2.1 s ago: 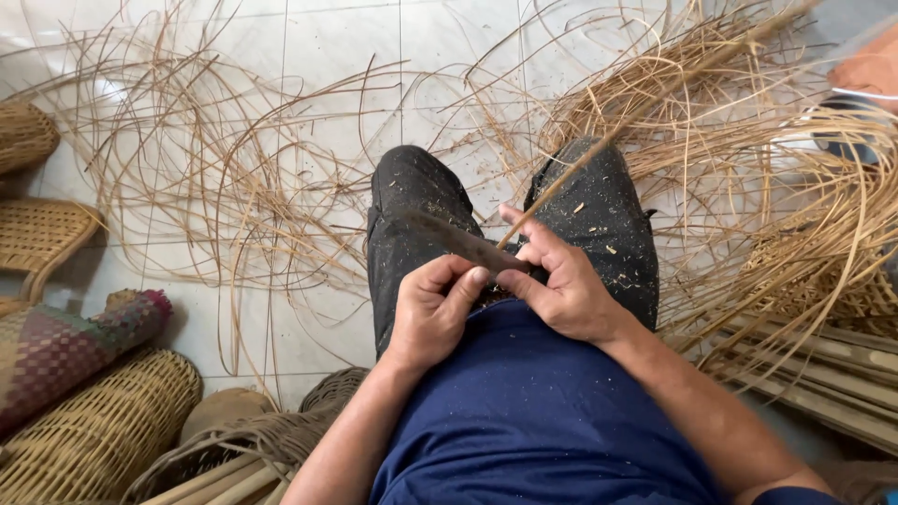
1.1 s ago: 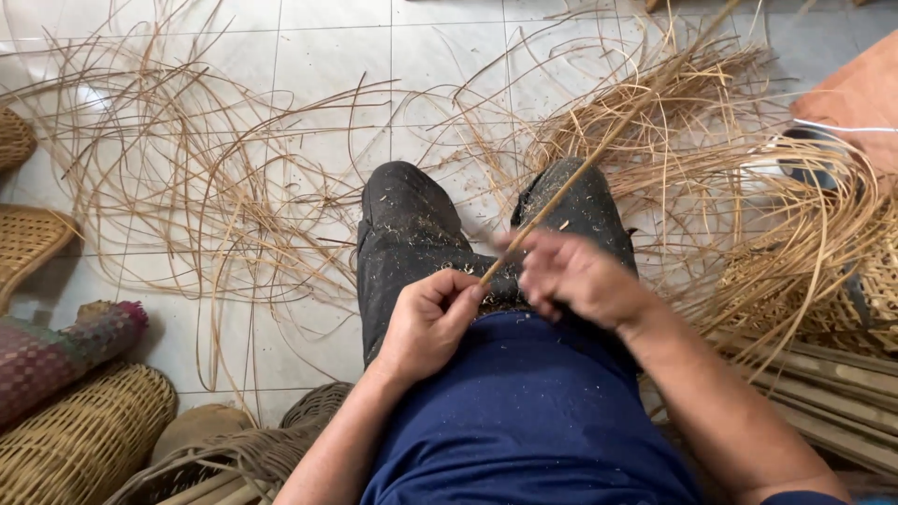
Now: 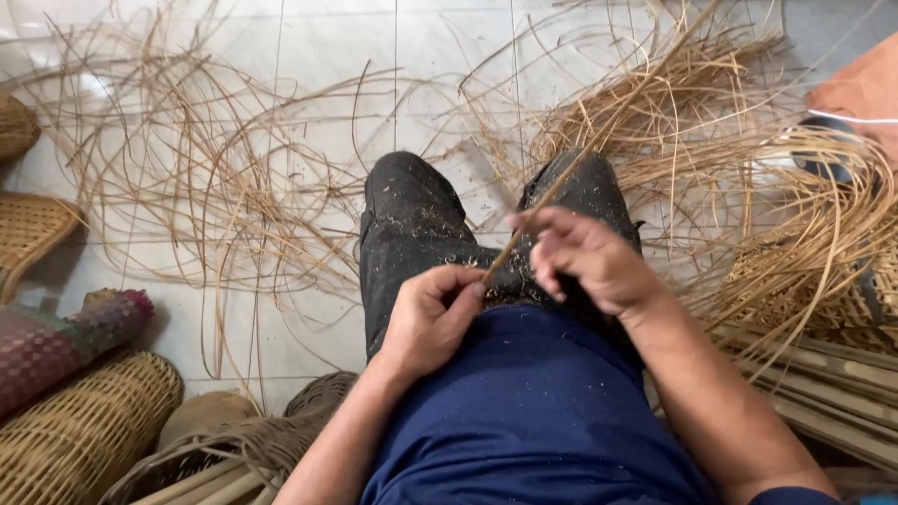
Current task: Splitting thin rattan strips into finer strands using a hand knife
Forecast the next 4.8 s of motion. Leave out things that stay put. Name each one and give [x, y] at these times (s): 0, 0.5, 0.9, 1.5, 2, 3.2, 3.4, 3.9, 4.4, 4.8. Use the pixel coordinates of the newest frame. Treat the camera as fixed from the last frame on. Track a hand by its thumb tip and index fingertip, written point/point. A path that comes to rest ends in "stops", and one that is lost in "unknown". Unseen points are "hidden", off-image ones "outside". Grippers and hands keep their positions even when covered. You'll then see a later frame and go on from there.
knife with black handle: [514, 210] [480, 271] [479, 273] [479, 286] [484, 283] [475, 282] [472, 284] [474, 291] [470, 300] [483, 276]
long thin rattan strip: [568, 171] [582, 172] [593, 162] [497, 176] [515, 175] [590, 207] [565, 180] [568, 183] [590, 191] [491, 209]
left hand: [480, 284]/[487, 283] [483, 283]/[488, 295] [497, 288]/[497, 293] [504, 298]/[513, 306] [502, 295]/[502, 312] [478, 285]/[492, 289] [487, 295]/[496, 290] [495, 307]/[492, 304] [479, 302]/[482, 305] [470, 347]/[469, 360]
right hand: [538, 251]/[513, 222] [505, 294]/[481, 254] [501, 291]/[478, 261] [503, 302]/[482, 259] [506, 302]/[499, 254] [498, 299]/[476, 256] [496, 300]/[474, 257] [497, 306]/[467, 265] [492, 315]/[470, 283] [494, 295]/[477, 268]

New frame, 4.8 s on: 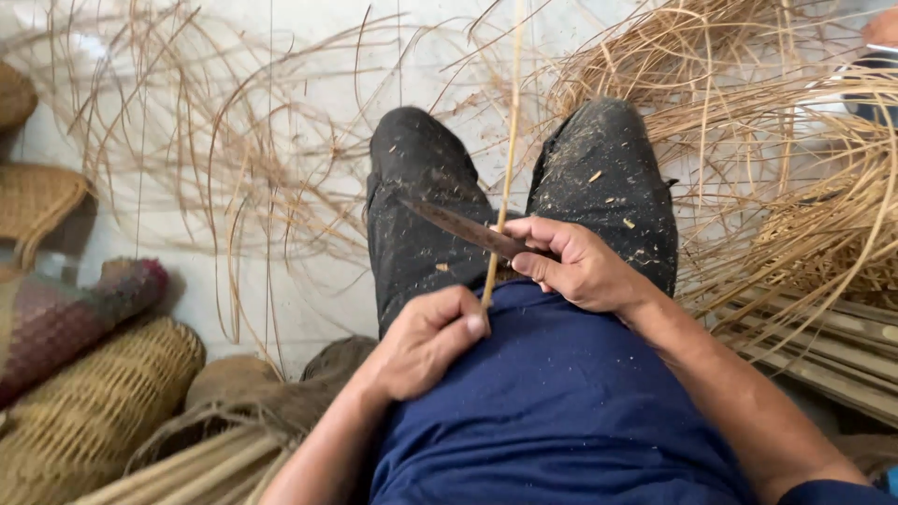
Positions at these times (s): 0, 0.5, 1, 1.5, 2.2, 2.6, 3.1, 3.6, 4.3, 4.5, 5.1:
knife with black handle: [498, 243] [483, 280] [485, 259] [504, 260] [594, 134] [608, 111] [613, 167] [634, 178] [540, 232] [515, 268] [528, 259]
long thin rattan strip: [508, 168] [538, 147] [512, 155] [538, 130] [611, 46] [569, 116] [450, 129] [498, 161] [562, 204] [572, 230] [544, 221]
left hand: [485, 320]/[484, 333] [500, 281]/[509, 284] [480, 322]/[479, 329] [484, 289]/[478, 303] [499, 312]/[487, 321] [474, 229]/[465, 170] [385, 162]/[411, 134] outside/[4, 151] [509, 275]/[522, 258] [513, 274]/[529, 281] [498, 276]/[508, 274]
right hand: [511, 263]/[492, 234] [499, 292]/[464, 261] [504, 280]/[483, 251] [506, 292]/[513, 282] [555, 141]/[549, 148] [576, 190]/[546, 190] [619, 194]/[564, 198] [646, 196]/[583, 154] [551, 266]/[523, 224] [540, 294]/[505, 244] [555, 288]/[520, 228]

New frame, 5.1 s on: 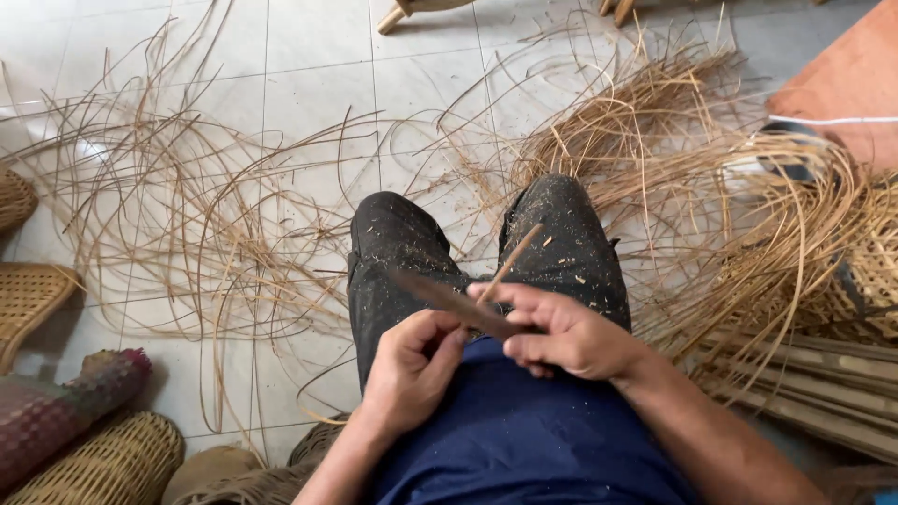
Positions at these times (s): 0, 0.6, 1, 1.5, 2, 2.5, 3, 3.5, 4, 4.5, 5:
knife with black handle: [484, 317] [609, 271] [488, 306] [520, 295] [468, 297] [453, 291] [472, 294] [464, 303] [498, 295] [474, 298] [520, 262]
long thin rattan strip: [494, 283] [456, 304] [500, 297] [474, 288] [490, 277] [479, 277] [491, 281] [485, 268] [502, 266] [529, 251] [483, 249]
left hand: [459, 335]/[468, 332] [428, 357]/[434, 354] [462, 353]/[475, 335] [447, 334]/[456, 323] [472, 316]/[485, 306] [471, 308]/[468, 307] [464, 323]/[453, 325] [444, 315]/[455, 319] [463, 313]/[469, 321] [468, 304]/[477, 305] [443, 306]/[445, 318]
right hand: [508, 341]/[475, 291] [601, 270]/[577, 228] [506, 334]/[482, 298] [541, 330]/[512, 269] [489, 331]/[461, 280] [481, 325]/[456, 272] [497, 321]/[483, 279] [487, 335]/[457, 282] [521, 318]/[494, 266] [505, 326]/[478, 285] [542, 305]/[509, 249]

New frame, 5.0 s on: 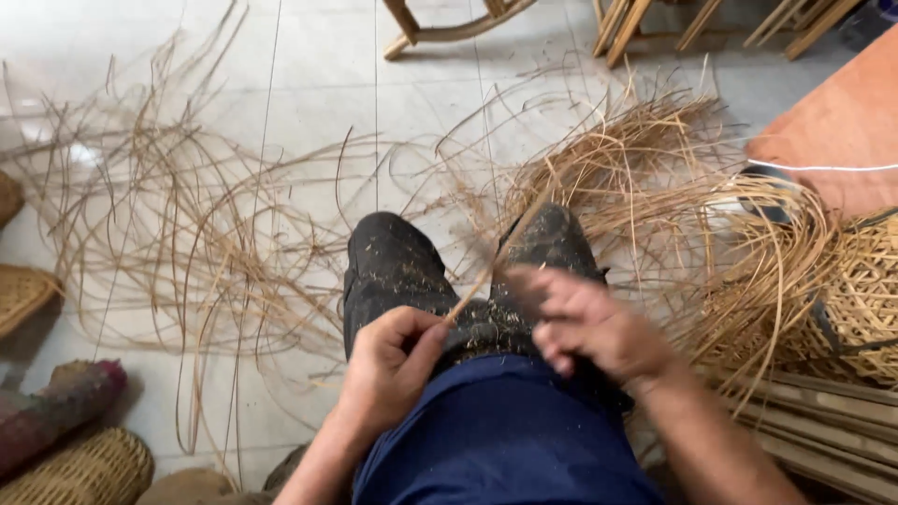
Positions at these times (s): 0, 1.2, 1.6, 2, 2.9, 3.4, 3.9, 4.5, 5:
knife with black handle: [519, 290] [587, 274] [517, 304] [591, 262] [462, 335] [458, 321] [459, 323] [466, 330] [607, 265]
long thin rattan strip: [484, 276] [496, 311] [488, 275] [498, 301] [525, 287] [500, 286] [498, 283] [497, 279] [510, 292]
left hand: [443, 330]/[444, 342] [426, 377]/[436, 375] [434, 342]/[440, 345] [428, 367]/[434, 365] [473, 348]/[480, 344] [473, 340]/[462, 344] [465, 340]/[467, 354] [461, 349]/[481, 327] [434, 366]/[464, 333]
right hand: [540, 333]/[509, 277] [583, 260]/[571, 229] [534, 338]/[508, 285] [582, 258]/[571, 227] [483, 363]/[458, 309] [477, 349]/[458, 304] [473, 347]/[484, 308] [485, 356]/[481, 316] [608, 234]/[601, 212]

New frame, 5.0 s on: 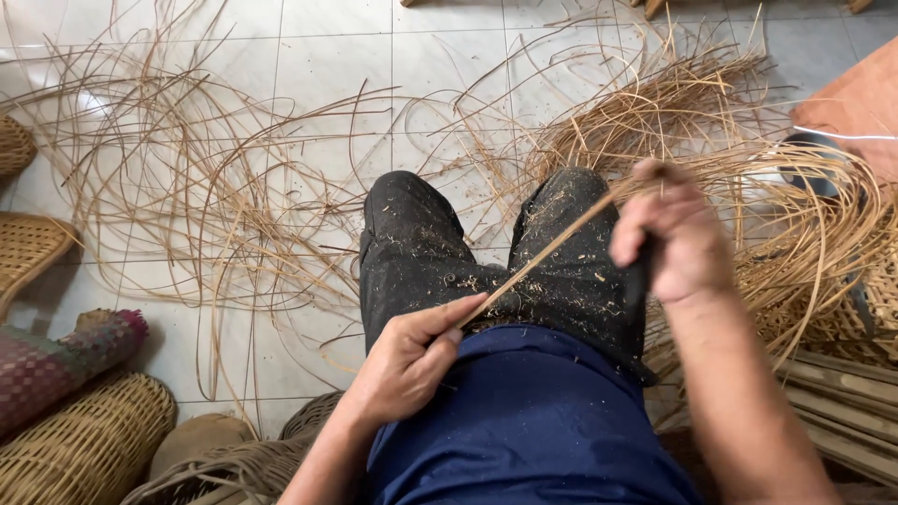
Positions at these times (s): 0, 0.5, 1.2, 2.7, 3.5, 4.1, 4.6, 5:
knife with black handle: [648, 231] [518, 296] [613, 259] [628, 248] [563, 236] [519, 298] [803, 198] [609, 267]
long thin rattan strip: [540, 257] [575, 230] [556, 251] [543, 282] [545, 274] [580, 229] [580, 242] [585, 199]
left hand: [457, 331]/[488, 298] [503, 295]/[528, 299] [492, 299]/[511, 291] [449, 366]/[453, 369] [450, 375]/[454, 376] [464, 324]/[475, 314] [390, 371]/[402, 360] [443, 324]/[454, 313]
right hand: [654, 197]/[647, 171] [547, 319]/[523, 263] [600, 263]/[579, 224] [625, 235]/[606, 207] [586, 266]/[564, 227] [547, 327]/[511, 272] [805, 160]/[805, 130] [631, 325]/[591, 249]

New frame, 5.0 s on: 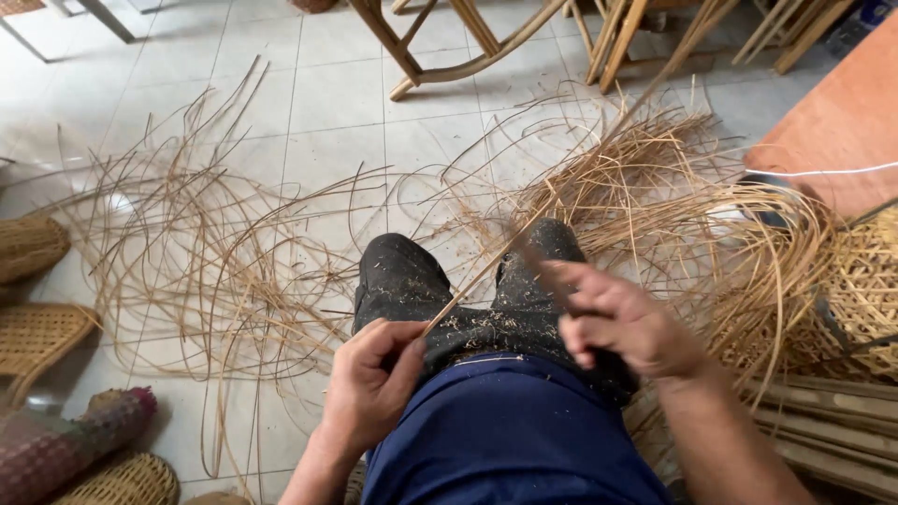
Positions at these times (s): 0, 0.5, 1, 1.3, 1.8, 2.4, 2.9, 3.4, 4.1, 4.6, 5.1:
knife with black handle: [550, 281] [547, 255] [700, 233] [585, 308] [728, 210] [677, 214] [611, 206] [493, 301] [512, 287] [726, 173] [492, 298]
long thin rattan strip: [526, 227] [542, 265] [565, 279] [513, 266] [544, 234] [572, 272] [540, 265] [545, 259] [520, 279] [518, 269] [517, 265]
left hand: [419, 341]/[429, 332] [458, 352]/[461, 354] [411, 380]/[413, 390] [454, 341]/[459, 338] [297, 338]/[297, 331] [250, 371]/[257, 348] [462, 328]/[470, 313] [475, 334]/[472, 322] [458, 354]/[459, 354] [387, 404]/[387, 413] [441, 365]/[438, 366]
right hand: [570, 326]/[537, 268] [550, 298]/[525, 255] [698, 203]/[691, 172] [588, 334]/[563, 297] [729, 202]/[720, 164] [682, 203]/[671, 173] [612, 221]/[593, 203] [508, 328]/[487, 298] [523, 309]/[505, 280] [711, 167]/[708, 149] [504, 326]/[486, 296]

